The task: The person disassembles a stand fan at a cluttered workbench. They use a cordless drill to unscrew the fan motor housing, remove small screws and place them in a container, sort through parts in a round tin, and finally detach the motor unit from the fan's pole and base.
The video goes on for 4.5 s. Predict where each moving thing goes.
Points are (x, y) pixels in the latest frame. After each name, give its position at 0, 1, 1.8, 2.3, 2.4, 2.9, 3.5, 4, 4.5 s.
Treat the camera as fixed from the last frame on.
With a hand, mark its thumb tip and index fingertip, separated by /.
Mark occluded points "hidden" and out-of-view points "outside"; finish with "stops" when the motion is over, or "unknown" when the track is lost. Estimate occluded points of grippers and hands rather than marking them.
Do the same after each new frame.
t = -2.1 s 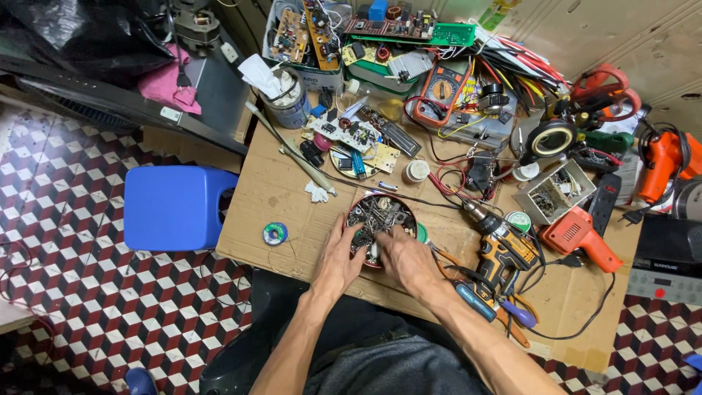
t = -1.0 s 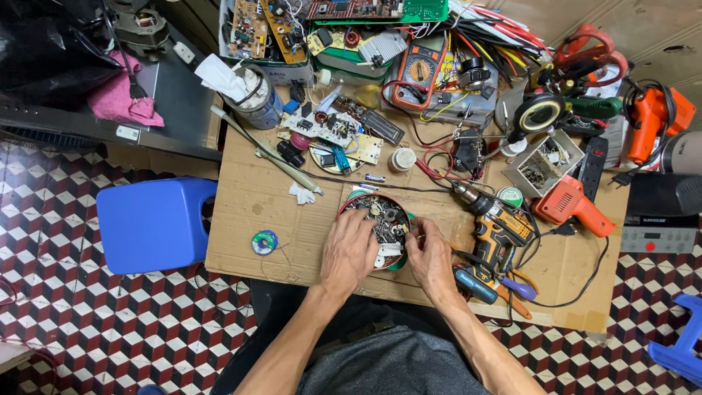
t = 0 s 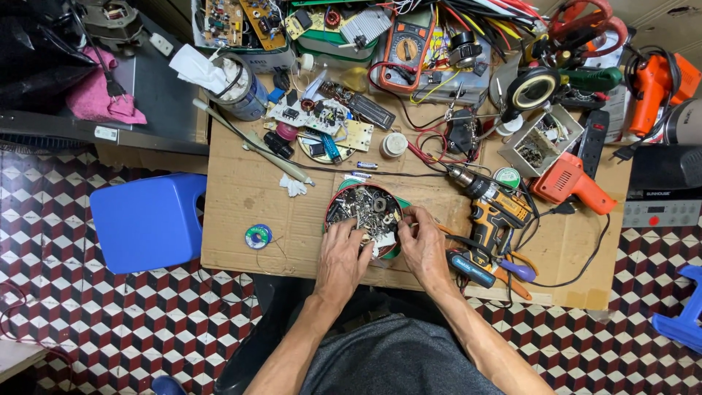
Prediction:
left hand: (372, 246)/(363, 230) (353, 239)/(334, 213) (328, 217)/(322, 204) (348, 211)/(319, 200) (348, 213)/(321, 201) (342, 212)/(323, 200) stops
right hand: (403, 223)/(406, 211) (367, 221)/(364, 200) (367, 237)/(357, 210) (364, 228)/(362, 207) (367, 226)/(365, 205) (371, 211)/(362, 191) (377, 195)/(371, 191) (371, 200)/(367, 198) (356, 200)/(357, 195)

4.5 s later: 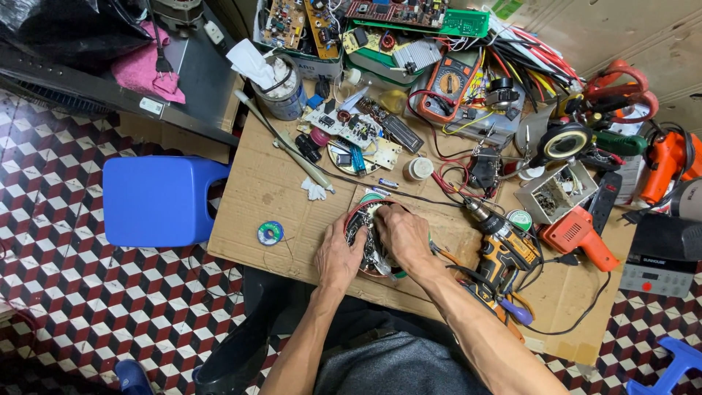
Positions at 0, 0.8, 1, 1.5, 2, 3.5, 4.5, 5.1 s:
small metal screw: hidden hidden hidden hidden hidden hidden (417, 277) (431, 319)
left hand: (364, 229)/(345, 212) (363, 230)/(345, 212) (364, 229)/(345, 212) (364, 229)/(345, 212) (364, 228)/(345, 212) (372, 220)/(367, 223) (324, 264)/(320, 253) (319, 256)/(313, 252)
right hand: (379, 220)/(381, 216) (380, 219)/(379, 212) (381, 219)/(384, 214) (393, 226)/(391, 222) (386, 220)/(383, 215) (425, 256)/(416, 238) (426, 282)/(421, 274) (439, 321)/(435, 313)

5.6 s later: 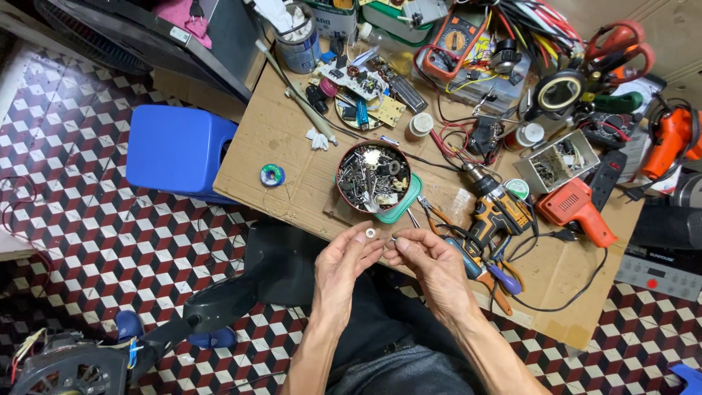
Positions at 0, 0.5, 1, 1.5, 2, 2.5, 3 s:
small metal screw: (393, 239) (404, 236) (415, 233) (404, 230) (406, 236) (417, 236) hidden
small metal washer: (371, 233) (386, 236) (389, 226) (399, 230) (404, 237) (417, 236) hidden
left hand: (361, 233)/(370, 224) (382, 238)/(389, 225) (384, 230)/(390, 221) (388, 231)/(399, 223) (401, 242)/(406, 231) (409, 237)/(415, 233) (397, 245)/(395, 234)
right hand: (404, 243)/(397, 236) (415, 241)/(407, 234) (425, 237)/(418, 232) (411, 233)/(407, 231) (412, 238)/(412, 234) (447, 232)/(431, 227) (491, 223)/(502, 228)

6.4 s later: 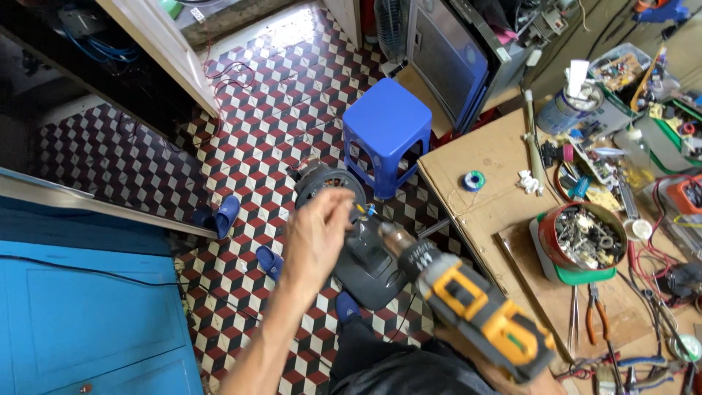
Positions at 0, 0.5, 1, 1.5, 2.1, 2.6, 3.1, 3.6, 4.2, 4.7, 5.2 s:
yellow and black cordless drill: (472, 311) (431, 267) (430, 266) (420, 264) (431, 261) (432, 267) (441, 253) (444, 251) (441, 252) (437, 257) (440, 250)
dark grey stand fan with exposed motor: (346, 225) (343, 199) (346, 199) (343, 201) (344, 202) (345, 203) (351, 204) (352, 207) (352, 207) (350, 210) (351, 213)
left hand: (347, 203)/(350, 196) (344, 177)/(349, 172) (338, 177)/(346, 177) (338, 179)/(342, 184) (338, 180)/(339, 180) (333, 170)/(325, 146) (331, 168)/(336, 157) (327, 166)/(335, 159) (328, 170)/(336, 162) stops
right hand: (453, 392)/(459, 369) (404, 291)/(410, 275) (399, 290)/(406, 277) (392, 291)/(401, 272) (397, 285)/(404, 272) (404, 291)/(411, 268) (412, 279)/(417, 257) (413, 277)/(418, 255) (415, 281)/(419, 263) (421, 286)/(422, 228) (419, 276)/(424, 209)

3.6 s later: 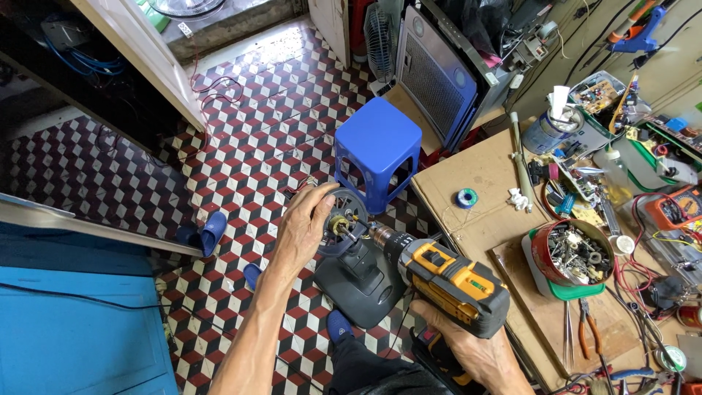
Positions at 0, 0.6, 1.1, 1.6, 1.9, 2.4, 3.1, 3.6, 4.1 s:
yellow and black cordless drill: (449, 282) (446, 283) (443, 289) (447, 282) (450, 288) (444, 287) (439, 283) (431, 289) (440, 300)
right hand: (418, 308)/(421, 285) (419, 312)/(421, 292) (426, 317)/(424, 257) (425, 308)/(426, 238) (448, 317)/(433, 239) (449, 322)/(425, 237) (447, 310)/(416, 231) (450, 295)/(415, 232) (448, 328)/(428, 239)

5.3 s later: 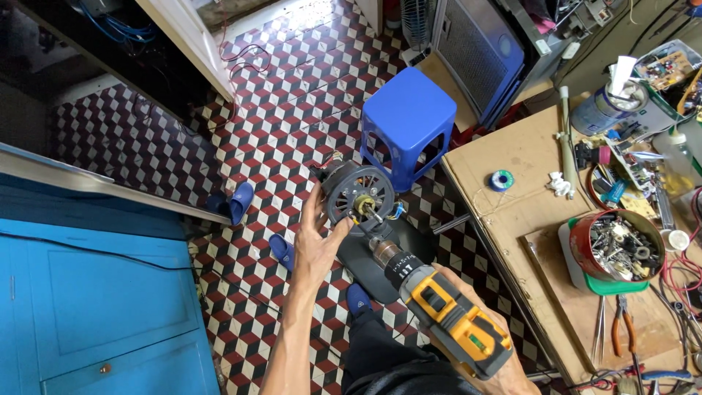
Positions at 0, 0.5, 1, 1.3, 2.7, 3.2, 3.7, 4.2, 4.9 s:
yellow and black cordless drill: hidden hidden (442, 313) (439, 309) outside (678, 368) outside stops
dark grey stand fan with exposed motor: (362, 205) (366, 205) (365, 205) (365, 206) (423, 261) (423, 261) (362, 213) (376, 214) (372, 214)

